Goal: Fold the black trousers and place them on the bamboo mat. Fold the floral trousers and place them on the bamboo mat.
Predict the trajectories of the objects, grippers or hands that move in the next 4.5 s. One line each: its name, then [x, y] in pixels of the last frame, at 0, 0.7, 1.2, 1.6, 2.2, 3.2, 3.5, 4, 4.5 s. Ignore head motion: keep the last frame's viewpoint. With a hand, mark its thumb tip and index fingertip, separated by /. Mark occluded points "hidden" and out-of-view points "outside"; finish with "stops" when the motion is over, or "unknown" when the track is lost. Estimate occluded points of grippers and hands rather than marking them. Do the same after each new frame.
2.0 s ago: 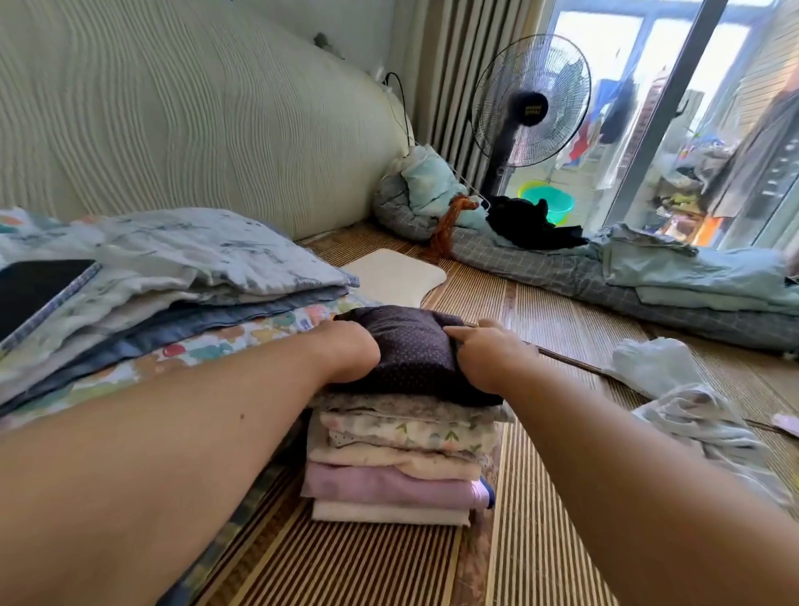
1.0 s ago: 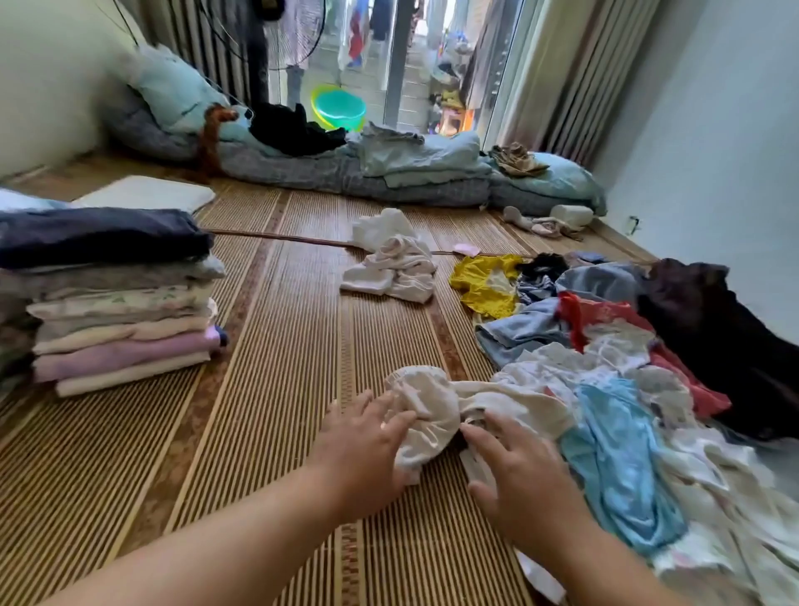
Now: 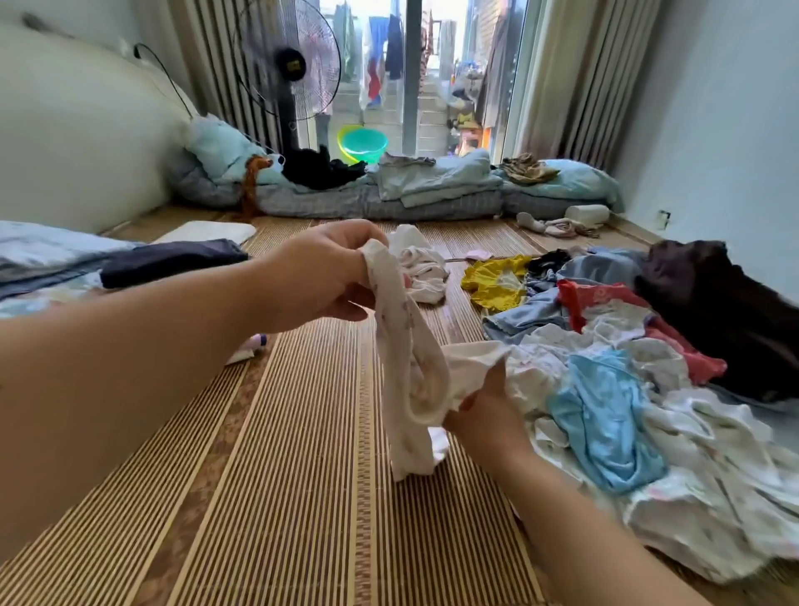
cream floral trousers: [418, 375] [314, 448] [337, 385] [428, 344] [521, 343] [362, 317] [351, 340] [379, 352] [359, 335]
left hand: [382, 276]/[393, 266] [292, 300]/[307, 290] [197, 242]/[202, 242] [372, 217]/[379, 200] [327, 172]/[328, 175] [248, 12]/[232, 71] [196, 58]/[210, 82] [321, 73]/[323, 85] [296, 183]/[345, 150]
right hand: [421, 400]/[485, 338] [304, 341]/[304, 342] [371, 231]/[396, 241] [350, 70]/[380, 79] [489, 67]/[524, 66] [458, 74]/[480, 99] [434, 86]/[487, 112] [274, 67]/[329, 81] [353, 65]/[354, 23]

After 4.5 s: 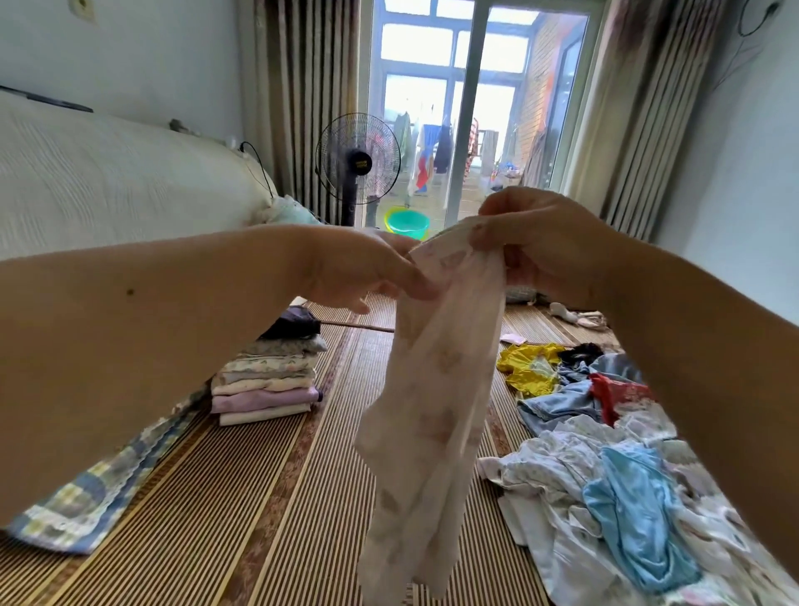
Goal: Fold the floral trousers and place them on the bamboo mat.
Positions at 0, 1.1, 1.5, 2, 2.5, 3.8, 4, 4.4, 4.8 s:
cream floral trousers: [431, 406] [396, 298] [396, 469] [391, 533] [387, 539] [385, 517] [374, 533] [381, 513] [374, 515]
left hand: [428, 308]/[450, 283] [397, 249]/[395, 254] [381, 513]/[374, 518] outside outside [351, 549]/[343, 571] [357, 515]/[342, 532] [353, 482]/[342, 457] [350, 520]/[354, 492]
right hand: [466, 241]/[473, 224] [426, 255]/[430, 255] [417, 507]/[424, 515] outside outside [430, 547]/[420, 561] [424, 526]/[423, 541] [400, 475]/[419, 459] [389, 514]/[417, 478]

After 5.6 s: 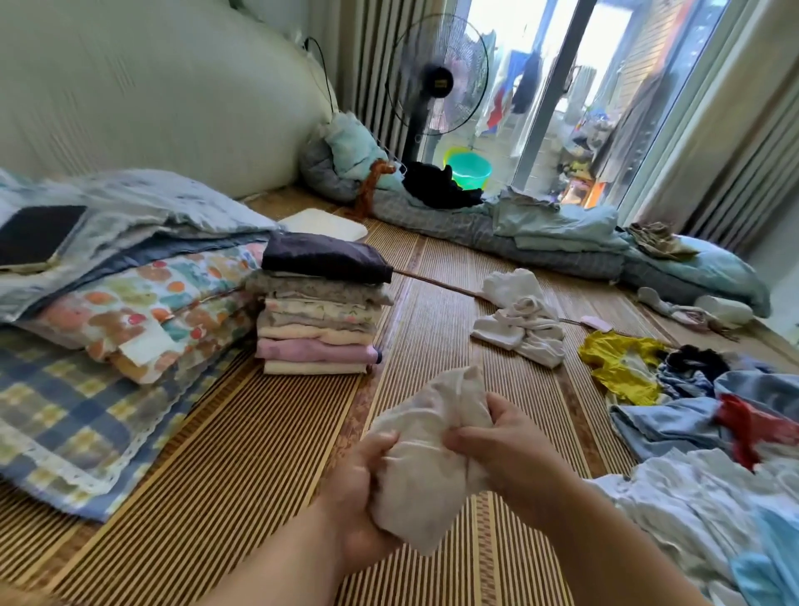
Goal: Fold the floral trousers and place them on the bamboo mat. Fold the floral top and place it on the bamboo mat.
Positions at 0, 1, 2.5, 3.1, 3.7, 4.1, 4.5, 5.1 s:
cream floral trousers: [428, 452] [418, 427] [334, 275] [335, 274] [319, 259] stops
floral top with purple trim: [687, 500] [687, 500] [687, 500] [687, 500] [687, 500] [687, 500] [677, 487] [664, 463]
light blue strappy top: [768, 562] [768, 562] [768, 562] [768, 562] [768, 562] [768, 562] [772, 592] [732, 553]
left hand: [404, 436]/[445, 459] [399, 432]/[416, 398] [315, 243]/[307, 261] [322, 248]/[312, 238] [414, 301]/[417, 257] [698, 581]/[705, 516] [752, 605]/[735, 528] [700, 406]/[695, 421]
right hand: [438, 445]/[441, 405] [435, 433]/[425, 402] [340, 247]/[350, 263] [335, 251]/[343, 262] [436, 310]/[443, 273] [722, 564]/[722, 521] outside [751, 546]/[769, 528]

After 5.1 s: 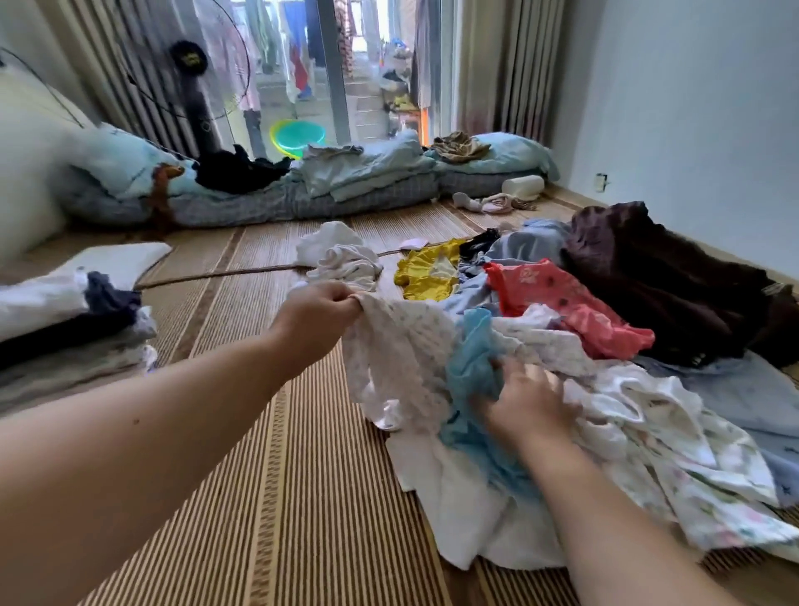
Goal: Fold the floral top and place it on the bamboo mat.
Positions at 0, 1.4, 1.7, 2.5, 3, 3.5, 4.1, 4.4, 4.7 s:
floral top with purple trim: [397, 356] [128, 507] [130, 416] [192, 410] [157, 466] [136, 429] [84, 527] [129, 474] [97, 505]
light blue strappy top: [474, 400] [463, 425] stops
left hand: [367, 299]/[371, 314] [135, 439]/[164, 391] [73, 316]/[76, 327] [111, 310]/[108, 353] outside outside outside outside outside/[41, 204]
right hand: [474, 390]/[494, 366] [179, 362]/[186, 378] [53, 304]/[97, 270] [151, 116]/[97, 88] [202, 282]/[282, 283] [262, 177]/[248, 178] [157, 233]/[156, 221] [173, 242]/[171, 231] outside

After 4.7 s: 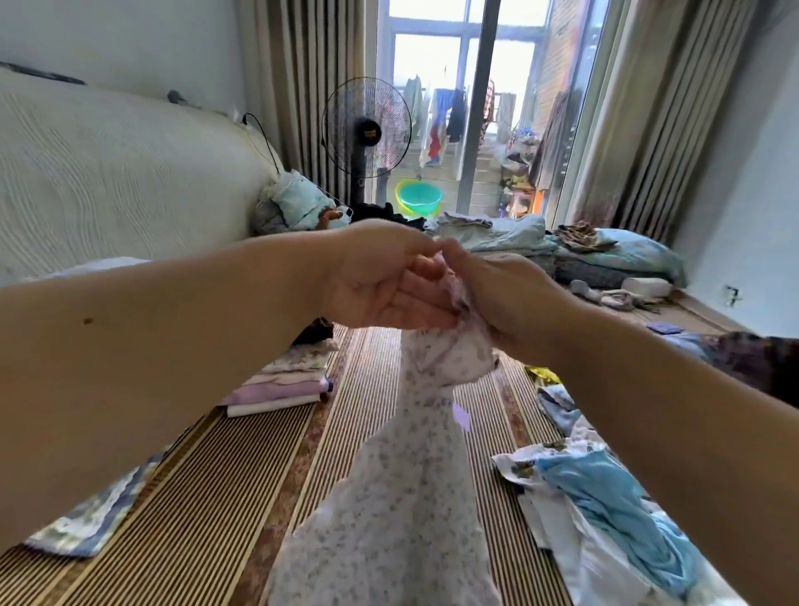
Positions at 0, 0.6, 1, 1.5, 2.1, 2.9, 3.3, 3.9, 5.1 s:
floral top with purple trim: [412, 469] [433, 406] [425, 362] [439, 373] [430, 532] [427, 510] [424, 565] [432, 555] [235, 441]
left hand: [446, 253]/[455, 288] [419, 292]/[423, 292] [431, 233]/[422, 236] [429, 325]/[414, 328] outside outside/[418, 557] [386, 551]/[379, 573] [422, 589]/[429, 529] [296, 457]/[305, 417]
right hand: [429, 242]/[416, 286] [473, 242]/[473, 236] [465, 197]/[457, 207] [467, 311]/[462, 324] outside outside/[435, 562] [459, 557]/[462, 576] [424, 566]/[435, 519] [323, 466]/[330, 424]

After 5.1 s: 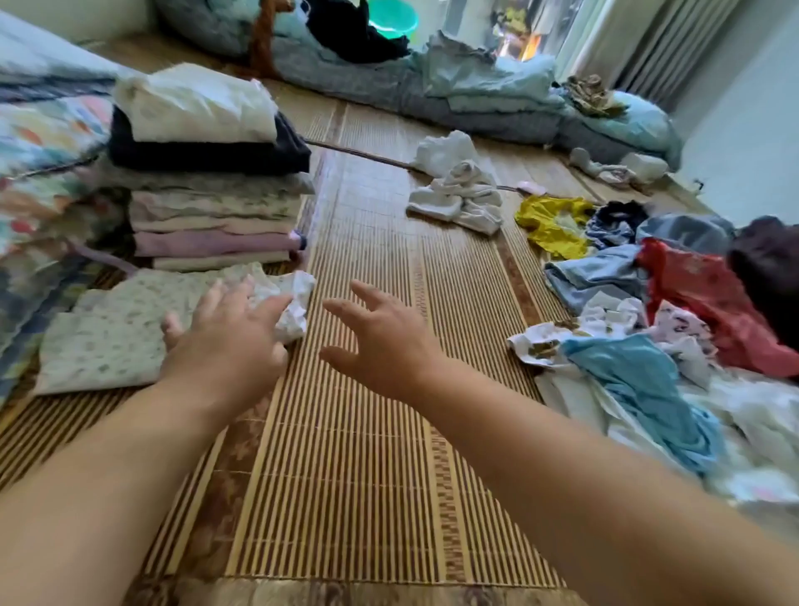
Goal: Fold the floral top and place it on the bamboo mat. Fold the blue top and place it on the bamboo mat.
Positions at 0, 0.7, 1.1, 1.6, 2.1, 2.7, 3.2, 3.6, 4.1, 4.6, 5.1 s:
light blue strappy top: [647, 397] [645, 385] [674, 385] [518, 382] [498, 416] [569, 450] [517, 429] [542, 442] [559, 370] [535, 351] [471, 281]
left hand: [277, 334]/[285, 281] [650, 412]/[650, 353] [699, 390]/[639, 386] [475, 340]/[496, 338] [502, 408]/[523, 345] [597, 422]/[526, 377] [514, 326]/[521, 324] [548, 333]/[575, 336] [470, 359]/[457, 355] [398, 228]/[403, 223] [393, 147]/[395, 159]
right hand: [319, 348]/[323, 293] [668, 418]/[666, 415] [731, 334]/[694, 336] [588, 362]/[564, 370] [564, 362]/[544, 358] [640, 367]/[576, 358] [586, 319]/[561, 319] [605, 384]/[581, 321] [697, 230]/[703, 227] [735, 242]/[713, 247] [621, 177]/[607, 185]

